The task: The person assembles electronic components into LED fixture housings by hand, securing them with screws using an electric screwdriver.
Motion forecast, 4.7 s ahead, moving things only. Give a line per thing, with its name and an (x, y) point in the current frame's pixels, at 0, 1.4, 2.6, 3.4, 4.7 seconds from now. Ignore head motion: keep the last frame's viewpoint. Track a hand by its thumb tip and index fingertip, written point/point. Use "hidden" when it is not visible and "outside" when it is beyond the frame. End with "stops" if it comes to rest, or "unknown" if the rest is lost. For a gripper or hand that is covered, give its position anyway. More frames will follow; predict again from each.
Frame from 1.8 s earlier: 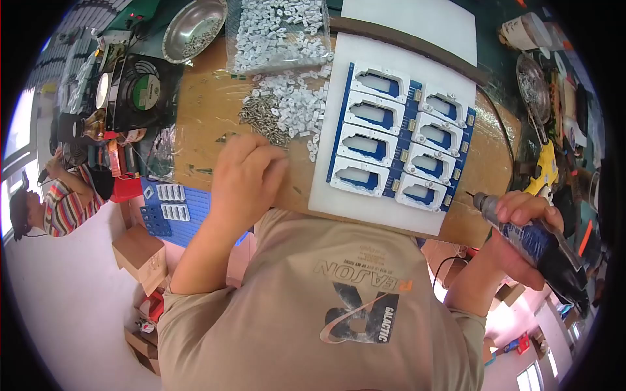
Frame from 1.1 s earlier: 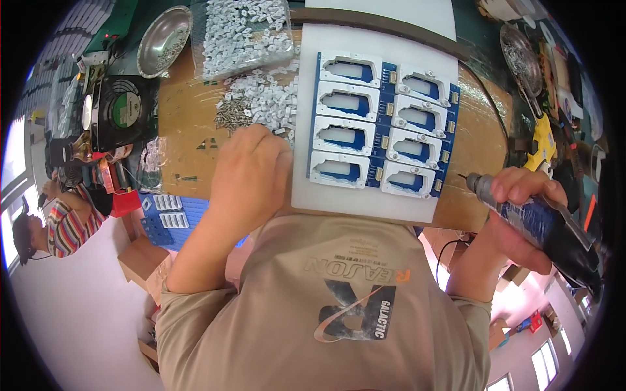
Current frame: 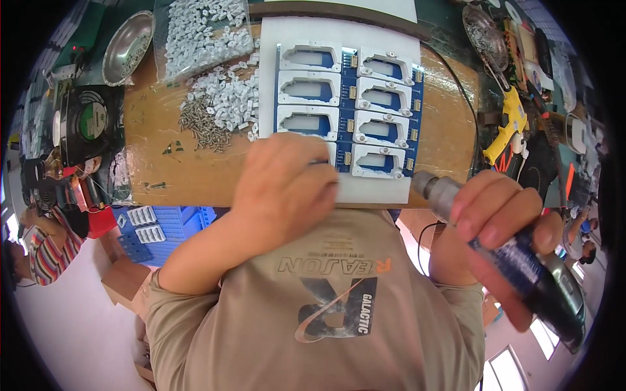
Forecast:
blue and black electric screwdriver: (509, 256) (451, 279) (522, 185) (519, 184) (523, 205)
left hand: (322, 182)/(330, 171) (354, 181)/(358, 170) (243, 134)/(242, 128) (230, 154)/(235, 146) (251, 161)/(251, 152)
right hand: (497, 346)/(549, 242) (418, 351)/(428, 235) (533, 255)/(537, 141) (532, 258)/(537, 140) (524, 281)/(552, 164)

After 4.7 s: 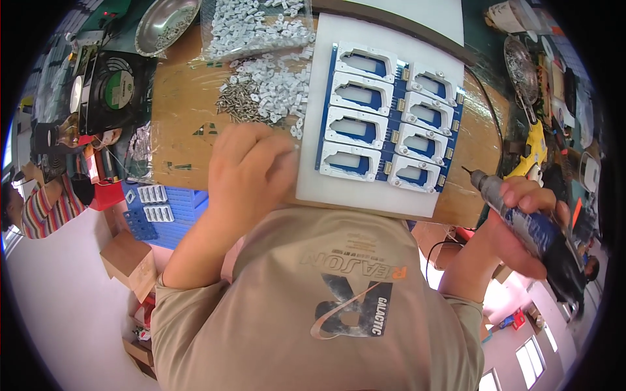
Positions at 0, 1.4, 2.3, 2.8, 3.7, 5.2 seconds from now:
blue and black electric screwdriver: (536, 233) (469, 294) (443, 300) (510, 244) (494, 211) (493, 221)
left hand: (285, 156)/(288, 147) (360, 184)/(371, 174) (365, 186)/(366, 181) (297, 140)/(296, 128) (254, 151)/(253, 143) (278, 156)/(276, 148)
right hand: (527, 302)/(566, 200) (441, 375)/(477, 287) (409, 371)/(438, 263) (498, 347)/(563, 208) (492, 308)/(525, 153) (482, 314)/(513, 164)

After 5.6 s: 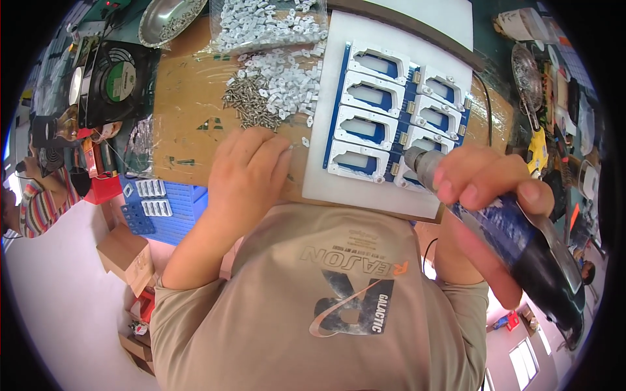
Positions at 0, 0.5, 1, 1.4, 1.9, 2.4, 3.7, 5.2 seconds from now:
blue and black electric screwdriver: (504, 230) (504, 250) (489, 251) (482, 257) (461, 262) (456, 260) (493, 237) (496, 248)
left hand: (283, 152)/(285, 142) (356, 159)/(366, 150) (358, 157)/(368, 146) (361, 156)/(367, 146) (366, 157)/(365, 150) (365, 161)/(364, 150) (261, 144)/(261, 137) (298, 163)/(301, 155)
right hand: (487, 323)/(544, 191) (487, 372)/(562, 223) (470, 379)/(534, 213) (467, 370)/(521, 196) (443, 367)/(458, 213) (432, 353)/(468, 188) (476, 325)/(521, 190) (468, 333)/(529, 199)

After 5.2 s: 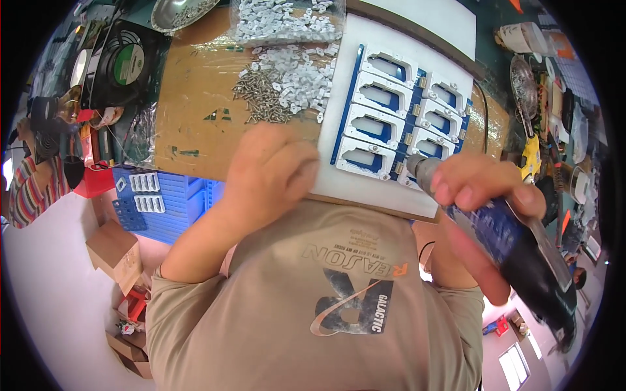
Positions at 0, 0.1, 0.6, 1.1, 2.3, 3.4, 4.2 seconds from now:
blue and black electric screwdriver: (501, 237) (503, 248) (451, 279) (422, 289) (514, 231) (500, 226) (501, 227)
left hand: (304, 159)/(308, 150) (323, 172)/(328, 164) (338, 168)/(342, 162) (342, 170)/(344, 164) (336, 181)/(341, 176) (284, 122)/(284, 108) (286, 138)/(291, 129)
right hand: (475, 322)/(532, 188) (473, 345)/(556, 222) (433, 365)/(459, 262) (398, 370)/(412, 271) (507, 321)/(550, 178) (476, 310)/(511, 179) (481, 312)/(513, 177)

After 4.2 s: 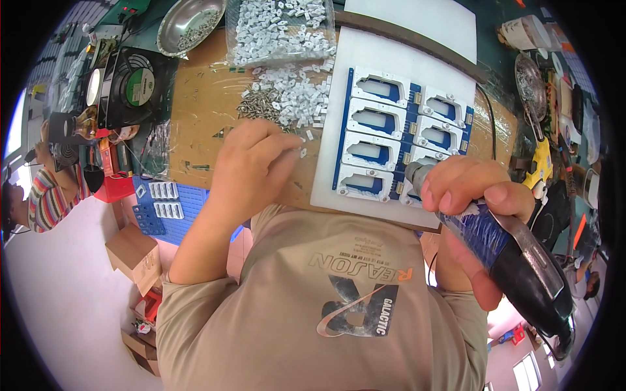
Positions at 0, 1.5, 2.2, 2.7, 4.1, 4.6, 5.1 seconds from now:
blue and black electric screwdriver: (491, 242) hidden (482, 246) (490, 235) (487, 264) (470, 263) (509, 236)
left hand: (291, 153)/(294, 145) (282, 147)/(284, 142) (290, 153)/(290, 147) (293, 154)/(296, 146) (385, 176)/(394, 167) (387, 178)/(391, 169) (292, 147)/(290, 138)

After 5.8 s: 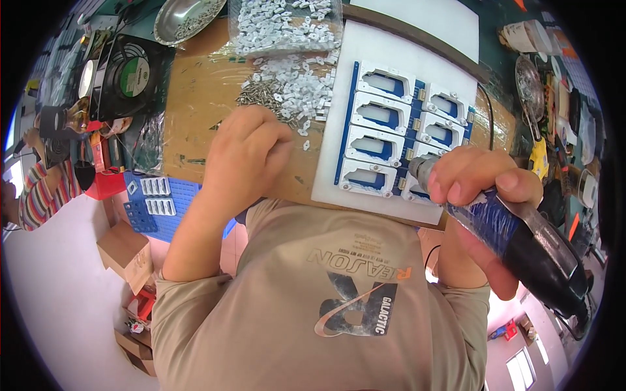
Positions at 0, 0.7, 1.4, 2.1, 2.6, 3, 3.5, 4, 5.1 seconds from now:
blue and black electric screwdriver: (497, 227) (501, 227) (482, 252) (429, 259) (451, 239) (522, 200) (509, 198) stops
left hand: (283, 141)/(285, 135) (300, 150)/(300, 144) (348, 158)/(350, 154) (349, 161)/(351, 154) (351, 159)/(351, 154) (294, 149)/(294, 141) (300, 147)/(299, 141) (296, 155)/(299, 148) (289, 139)/(292, 134)
right hand: (484, 315)/(515, 177) (489, 319)/(522, 179) (484, 363)/(531, 166) (383, 286)/(377, 226) (430, 352)/(453, 158) (528, 300)/(562, 142) (510, 292)/(537, 133) (503, 293)/(540, 142) (496, 290)/(533, 142)

